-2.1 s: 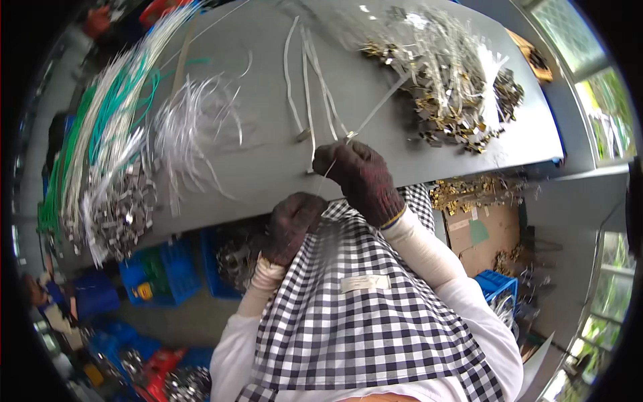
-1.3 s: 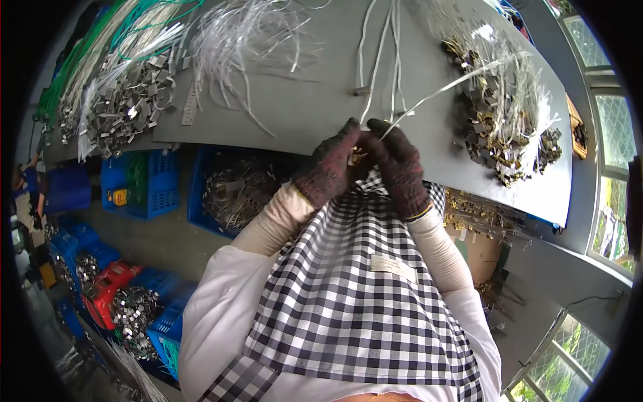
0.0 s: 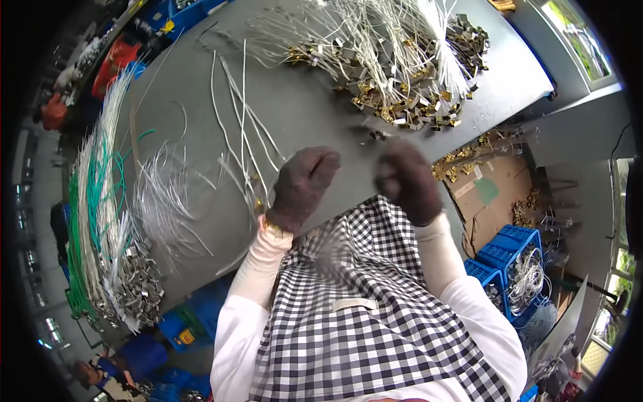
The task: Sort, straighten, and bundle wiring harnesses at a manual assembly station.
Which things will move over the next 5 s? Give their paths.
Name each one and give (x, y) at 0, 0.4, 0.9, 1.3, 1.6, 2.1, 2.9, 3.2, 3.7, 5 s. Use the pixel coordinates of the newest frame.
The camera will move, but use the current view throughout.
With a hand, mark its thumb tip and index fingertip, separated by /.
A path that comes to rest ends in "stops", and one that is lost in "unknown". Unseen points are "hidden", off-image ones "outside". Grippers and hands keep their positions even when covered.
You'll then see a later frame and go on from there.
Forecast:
white wire with metal clip: hidden hidden hidden (347, 125) (305, 181) (307, 186) (318, 179) (319, 180) (340, 178) (299, 128)
left hand: (332, 160)/(330, 155) (365, 87)/(346, 73) (361, 100)/(353, 82) (320, 168)/(317, 152) (251, 265)/(256, 263) (229, 268)/(230, 269) (228, 262)/(229, 266) (229, 264)/(231, 266) (243, 264)/(245, 264) (267, 238)/(278, 223)
right hand: (402, 148)/(395, 169) (461, 152)/(454, 147) (376, 172)/(378, 172) (383, 174)/(370, 171) (303, 182)/(291, 170) (411, 79)/(395, 72) (406, 98)/(403, 87) (402, 99)/(402, 88) (380, 114)/(376, 105) (275, 238)/(267, 224)

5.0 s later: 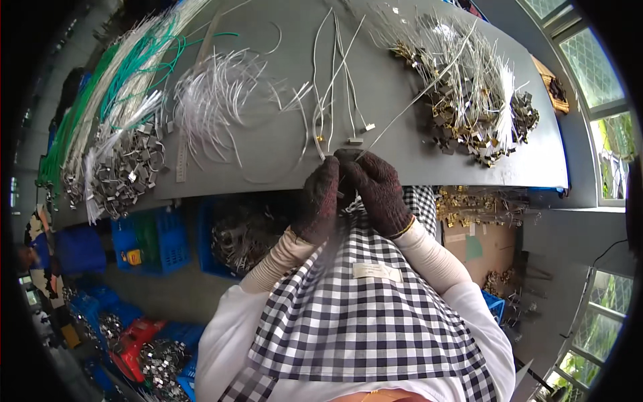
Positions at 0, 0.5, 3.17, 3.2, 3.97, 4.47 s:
white wire with metal clip: (417, 97) (406, 114) hidden hidden hidden hidden
white wire with metal clip: hidden hidden (414, 135) (407, 135) (381, 152) (371, 161)
left hand: (334, 169)/(343, 164) (340, 171)/(345, 159) (371, 170)/(371, 165) (360, 178)/(358, 174) (260, 200)/(261, 202) (271, 200)/(269, 201)
right hand: (349, 169)/(342, 156) (362, 153)/(350, 144) (435, 157)/(428, 154) (429, 151)/(422, 149) (471, 107)/(462, 102) (457, 118)/(450, 119)

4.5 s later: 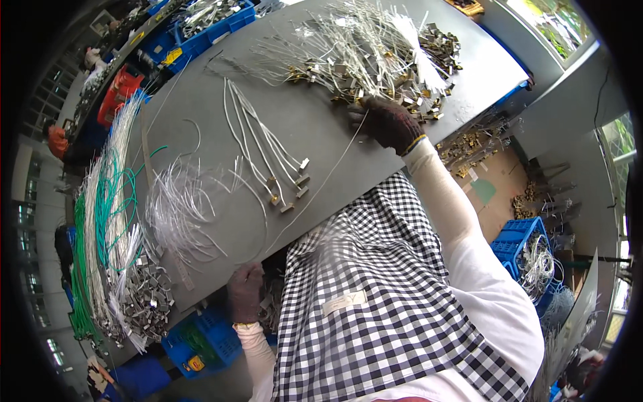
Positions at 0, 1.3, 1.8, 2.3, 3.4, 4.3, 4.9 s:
white wire with metal clip: (320, 189) (300, 133) (256, 149) hidden hidden hidden hidden
white wire with metal clip: hidden hidden hidden hidden hidden (349, 108) (333, 103)
left hand: (258, 267)/(259, 268) (278, 206)/(291, 199) (266, 228)/(265, 230) (292, 157)/(297, 161) (360, 104)/(344, 99) (335, 140)/(338, 137) (331, 124)/(332, 126)
right hand: (371, 100)/(365, 106) (289, 200)/(285, 190) (300, 219)/(298, 210) (322, 195)/(321, 194) (393, 155)/(384, 158) (368, 166)/(363, 173) (369, 169)/(364, 176)

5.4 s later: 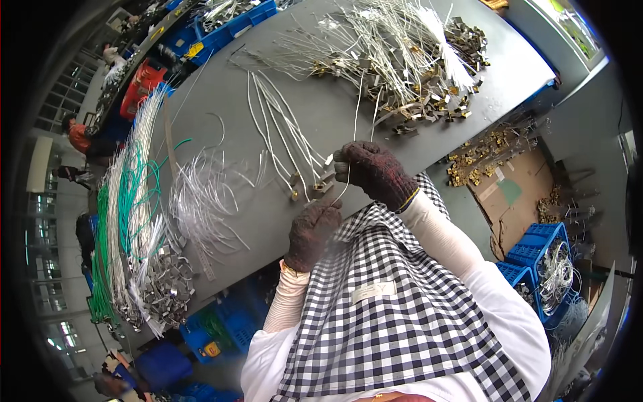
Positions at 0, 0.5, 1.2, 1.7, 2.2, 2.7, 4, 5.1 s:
white wire with metal clip: (355, 136) (333, 176) (346, 165) (341, 118) (328, 139) (283, 120) hidden hidden
white wire with metal clip: (376, 111) (376, 111) (376, 111) (376, 111) (376, 111) (376, 111) (374, 111) (355, 159)
left hand: (332, 211)/(336, 204) (283, 264)/(283, 265) (280, 258)/(281, 262) (317, 218)/(320, 221) (296, 202)/(324, 196) (285, 187)/(299, 180) (372, 148)/(361, 147) (273, 260)/(276, 262)
right hand: (346, 162)/(338, 156) (387, 76)/(379, 75) (393, 92)/(383, 83) (329, 173)/(322, 175) (323, 185)/(315, 174) (303, 187)/(301, 176) (455, 129)/(444, 130) (403, 90)/(404, 78)

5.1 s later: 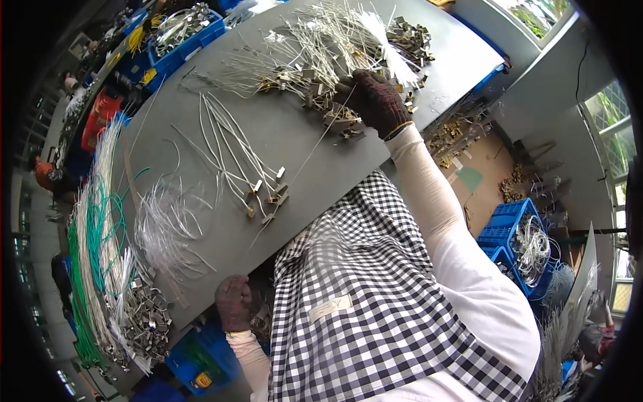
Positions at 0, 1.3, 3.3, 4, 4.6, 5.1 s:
white wire with metal clip: (304, 166) (284, 147) hidden hidden hidden hidden
white wire with metal clip: hidden hidden hidden hidden (311, 167) (288, 188)
left hand: (241, 277)/(244, 280) (278, 227)/(273, 210) (213, 244)/(209, 238) (336, 136)/(328, 125) (290, 244)/(287, 232) (240, 292)/(239, 291)
right hand: (346, 94)/(347, 82) (277, 183)/(270, 177) (340, 115)/(334, 107) (407, 144)/(402, 143) (309, 155)/(301, 157) (347, 85)/(336, 88)

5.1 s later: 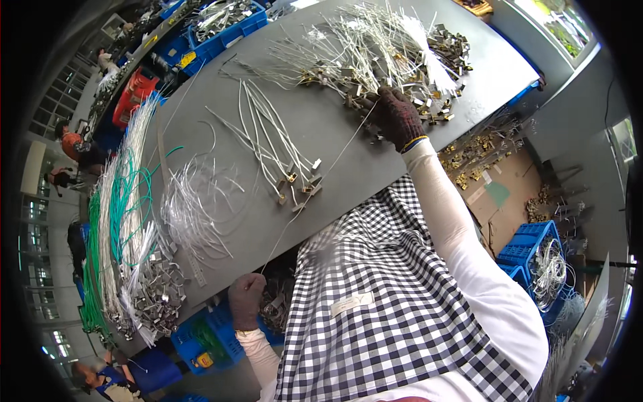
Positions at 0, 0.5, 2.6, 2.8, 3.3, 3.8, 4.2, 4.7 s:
white wire with metal clip: (321, 181) (332, 180) (344, 156) (326, 154) (306, 135) (316, 138) (315, 146) (336, 142)
left hand: (260, 278)/(259, 277) (264, 275)/(262, 272) (300, 218)/(298, 202) (313, 222)/(302, 200) (303, 212)/(290, 195) (299, 213)/(308, 191) (274, 211)/(297, 195) (282, 223)/(293, 201)
right hand: (386, 86)/(375, 88) (379, 105)/(369, 102) (314, 208)/(305, 194) (315, 220)/(306, 206) (297, 205)/(293, 196) (290, 186)/(288, 179) (293, 197)/(293, 188) (294, 214)/(293, 204)

